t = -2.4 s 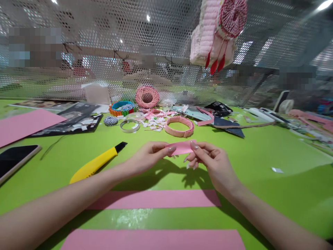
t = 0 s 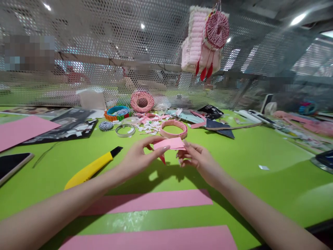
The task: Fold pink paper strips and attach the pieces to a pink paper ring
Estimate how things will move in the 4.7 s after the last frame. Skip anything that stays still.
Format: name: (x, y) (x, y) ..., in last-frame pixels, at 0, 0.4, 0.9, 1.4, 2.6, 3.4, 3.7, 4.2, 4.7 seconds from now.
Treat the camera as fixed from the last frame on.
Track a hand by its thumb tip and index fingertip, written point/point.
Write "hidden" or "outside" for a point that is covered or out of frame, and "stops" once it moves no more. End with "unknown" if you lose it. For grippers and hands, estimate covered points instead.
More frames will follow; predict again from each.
creased pink paper strip: (169, 144) (160, 137) (150, 147) (133, 165) (175, 194) (181, 186) (188, 187) (194, 187) (192, 191)
long narrow pink paper strip: (147, 201) (147, 201) (147, 201) (147, 201) (147, 201) (123, 202) (125, 200) stops
short folded pink paper piece: (178, 149) (173, 146) (198, 154) stops
left hand: (168, 145)/(167, 141) (162, 136)/(160, 135) unknown
right hand: (183, 142)/(177, 149) (180, 145)/(180, 155) (162, 178)/(163, 185) (199, 204)/(181, 186) (210, 194)/(203, 182) (202, 186)/(192, 177) (205, 191)/(192, 177) (214, 197)/(194, 174) (206, 188)/(193, 170)

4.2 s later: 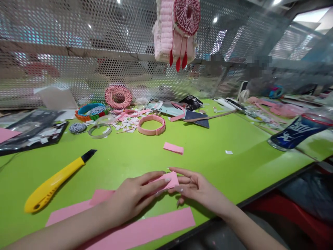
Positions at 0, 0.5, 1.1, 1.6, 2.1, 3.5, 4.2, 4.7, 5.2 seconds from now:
creased pink paper strip: (161, 183) (160, 186) (160, 185) (158, 183) (138, 174) (154, 163) (171, 158) (175, 160) hidden
long narrow pink paper strip: (91, 206) (89, 206) (84, 208) (71, 207) (133, 178) (135, 172) (174, 157) (173, 161) hidden
left hand: (158, 192)/(170, 182) (158, 197)/(168, 177) (158, 195)/(163, 179) (158, 182)/(162, 169) (153, 165)/(147, 174) (113, 175)/(110, 187) (92, 157)/(94, 161) (99, 147)/(102, 149) unknown
right hand: (174, 190)/(166, 169) (169, 183)/(166, 165) (169, 183)/(164, 173) (170, 182)/(164, 168) (170, 161)/(162, 141) (223, 156)/(218, 141) unknown

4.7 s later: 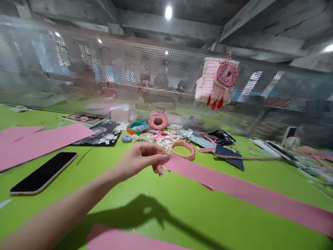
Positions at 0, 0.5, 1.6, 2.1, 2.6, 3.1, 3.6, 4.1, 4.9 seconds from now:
creased pink paper strip: (229, 185) outside outside (191, 198) (173, 175) (173, 179) (174, 182) (177, 174) (176, 176)
long narrow pink paper strip: (229, 185) outside outside (191, 198) (173, 175) (173, 179) (174, 182) (177, 174) (176, 176)
left hand: (170, 158)/(171, 160) (159, 241)/outside unknown

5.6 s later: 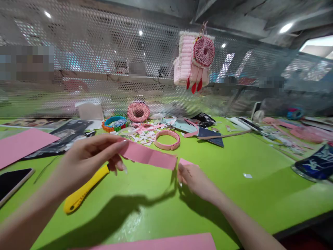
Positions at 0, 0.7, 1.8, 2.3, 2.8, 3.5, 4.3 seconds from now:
creased pink paper strip: (150, 156) (140, 159) (176, 191) (174, 197) (175, 198) (159, 185) (155, 191)
long narrow pink paper strip: (150, 156) (140, 159) (176, 191) (174, 197) (175, 198) (159, 185) (155, 191)
right hand: (178, 164)/(182, 185) (151, 189)/(163, 175) (192, 205)/(189, 210) unknown

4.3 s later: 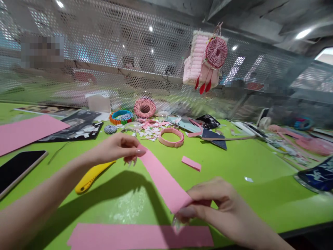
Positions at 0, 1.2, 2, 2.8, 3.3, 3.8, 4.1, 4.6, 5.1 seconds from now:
creased pink paper strip: (162, 179) (151, 179) (169, 163) (157, 168) (160, 171) (159, 171) (158, 170) (166, 183) (169, 173)
long narrow pink paper strip: (162, 179) (151, 179) (169, 163) (157, 168) (160, 171) (159, 171) (158, 170) (166, 183) (169, 173)
left hand: (145, 153)/(140, 158) (157, 160)/(159, 157) (145, 162)/(150, 151) (139, 156)/(148, 154) (141, 163)/(152, 156) (142, 159)/(155, 160) (141, 161)/(154, 163) (148, 167)/(159, 168) (154, 177)/(165, 173)
right hand: (177, 210)/(170, 218) (149, 191)/(142, 194) (167, 157)/(163, 153) (151, 167)/(150, 160) (153, 167)/(152, 163) (153, 167)/(151, 162) (151, 172)/(155, 165) (157, 171)/(168, 154) (157, 170)/(157, 168)

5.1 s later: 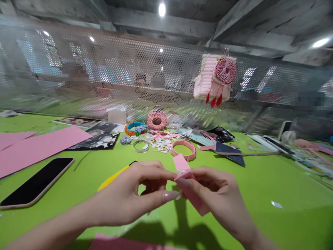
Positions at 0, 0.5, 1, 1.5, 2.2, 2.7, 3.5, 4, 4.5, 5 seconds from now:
creased pink paper strip: (189, 186) (180, 175) (180, 177) (180, 180) (171, 178) (172, 190) (172, 183) (168, 182) (169, 186) (168, 181)
long narrow pink paper strip: (189, 186) (180, 175) (180, 177) (180, 180) (171, 178) (172, 190) (172, 183) (168, 182) (169, 186) (168, 181)
left hand: (176, 189)/(186, 187) (178, 184)/(172, 192) (179, 184)/(176, 193) (178, 183)/(175, 195) (155, 153)/(152, 161) (161, 160)/(155, 166) (167, 164)/(160, 174) (165, 172)/(162, 184) (164, 172)/(166, 180) (159, 166)/(157, 174)
right hand: (178, 182)/(177, 181) (174, 186)/(168, 178) (176, 194)/(170, 165) (173, 194)/(167, 164) (199, 222)/(183, 195) (165, 180)/(150, 186) (167, 180)/(167, 195) (169, 185)/(175, 201) (166, 194)/(170, 197) (172, 186)/(173, 197)

